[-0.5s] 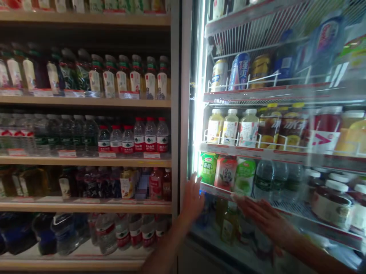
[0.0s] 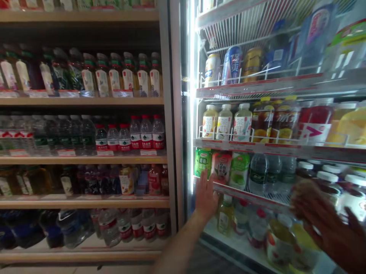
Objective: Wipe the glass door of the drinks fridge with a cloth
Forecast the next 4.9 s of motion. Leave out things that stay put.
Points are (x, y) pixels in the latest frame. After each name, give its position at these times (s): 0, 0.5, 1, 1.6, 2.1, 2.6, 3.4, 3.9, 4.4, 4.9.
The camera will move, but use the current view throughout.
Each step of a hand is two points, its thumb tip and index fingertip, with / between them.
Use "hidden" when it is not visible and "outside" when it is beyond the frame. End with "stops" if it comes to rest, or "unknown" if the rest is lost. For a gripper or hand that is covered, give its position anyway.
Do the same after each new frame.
small beige cloth: (298, 196) outside (291, 176) (191, 172) (200, 205) (291, 183) outside (272, 206) (197, 177) (185, 182)
left hand: (212, 193)/(213, 175) (203, 189)/(200, 172) (209, 201)/(207, 185) (179, 209)/(178, 193) (183, 208)/(181, 192) (206, 200)/(201, 185) (212, 202)/(204, 186) (206, 201)/(201, 185) (184, 202)/(181, 187) (178, 190)/(174, 176)

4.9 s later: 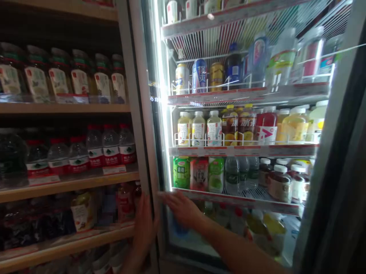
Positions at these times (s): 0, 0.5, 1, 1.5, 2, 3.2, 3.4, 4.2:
small beige cloth: (163, 196) (222, 160) (292, 146) (304, 124) (249, 132) (185, 128) (163, 138) (266, 67)
left hand: (155, 207)/(149, 191) (179, 181)/(171, 168) (189, 160)/(177, 147) (192, 160)/(176, 147) (190, 162)/(177, 148) (171, 162)/(162, 149) (157, 160)/(148, 148) (186, 112)/(172, 98)
right hand: (170, 204)/(160, 196) (227, 186)/(218, 175) (285, 165)/(278, 151) (284, 150)/(292, 130) (244, 154)/(239, 140) (189, 148)/(180, 137) (174, 152)/(162, 143) (247, 96)/(248, 78)

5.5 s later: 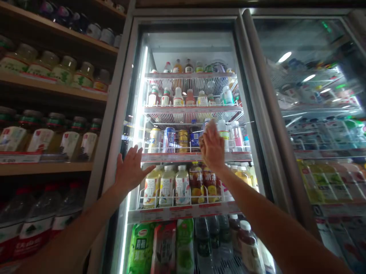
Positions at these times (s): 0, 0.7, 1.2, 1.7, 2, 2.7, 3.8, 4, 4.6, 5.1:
small beige cloth: (209, 130) (180, 123) (200, 114) (154, 117) (128, 164) (201, 131) (258, 178) (253, 156) (184, 152) (163, 184)
left hand: (152, 164)/(140, 148) (152, 152)/(137, 138) (142, 152)/(129, 138) (126, 153)/(117, 135) (121, 161)/(112, 142) (157, 167)/(148, 146) (194, 185)/(185, 163) (194, 189)/(185, 168) (151, 193)/(143, 172) (143, 218)/(138, 193)
right hand: (203, 145)/(202, 135) (177, 137)/(173, 128) (192, 125)/(193, 116) (150, 130)/(148, 122) (134, 177)/(124, 169) (201, 149)/(195, 140) (254, 195)/(249, 182) (250, 176)/(246, 165) (189, 177)/(182, 165) (175, 202)/(163, 193)

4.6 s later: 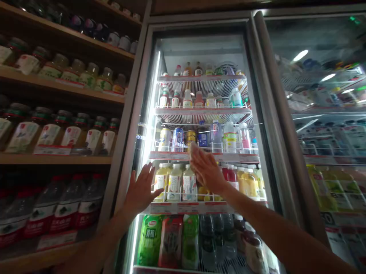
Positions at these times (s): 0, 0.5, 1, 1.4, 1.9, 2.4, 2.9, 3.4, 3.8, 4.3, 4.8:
small beige cloth: (193, 151) (174, 179) (141, 204) (133, 229) (195, 205) (222, 191) (263, 180) (269, 212) (236, 216) (206, 255) outside
left hand: (162, 187)/(156, 168) (155, 209)/(151, 186) (128, 224)/(129, 200) (122, 231)/(123, 204) (157, 230)/(154, 204) (190, 228)/(184, 202) (208, 236)/(201, 209) (205, 260)/(201, 229) outside/(189, 247) outside/(170, 251) outside/(139, 264)
right hand: (197, 174)/(191, 163) (184, 197)/(174, 188) (156, 217)/(140, 207) (151, 239)/(132, 230) (203, 225)/(192, 214) (228, 215)/(218, 203) (262, 208)/(256, 192) (266, 244)/(259, 226) (243, 255)/(232, 238) outside/(205, 269) outside

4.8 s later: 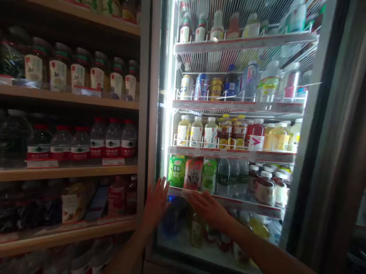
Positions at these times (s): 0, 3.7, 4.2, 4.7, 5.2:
small beige cloth: (186, 194) (289, 175) (301, 154) (286, 163) (271, 175)
left hand: (167, 196)/(170, 180) (216, 127)/(203, 122) (227, 167)/(219, 153) unknown
right hand: (201, 201)/(188, 194) (296, 191)/(285, 175) (291, 180)/(287, 165) (275, 185)/(272, 173) (263, 195)/(262, 180)

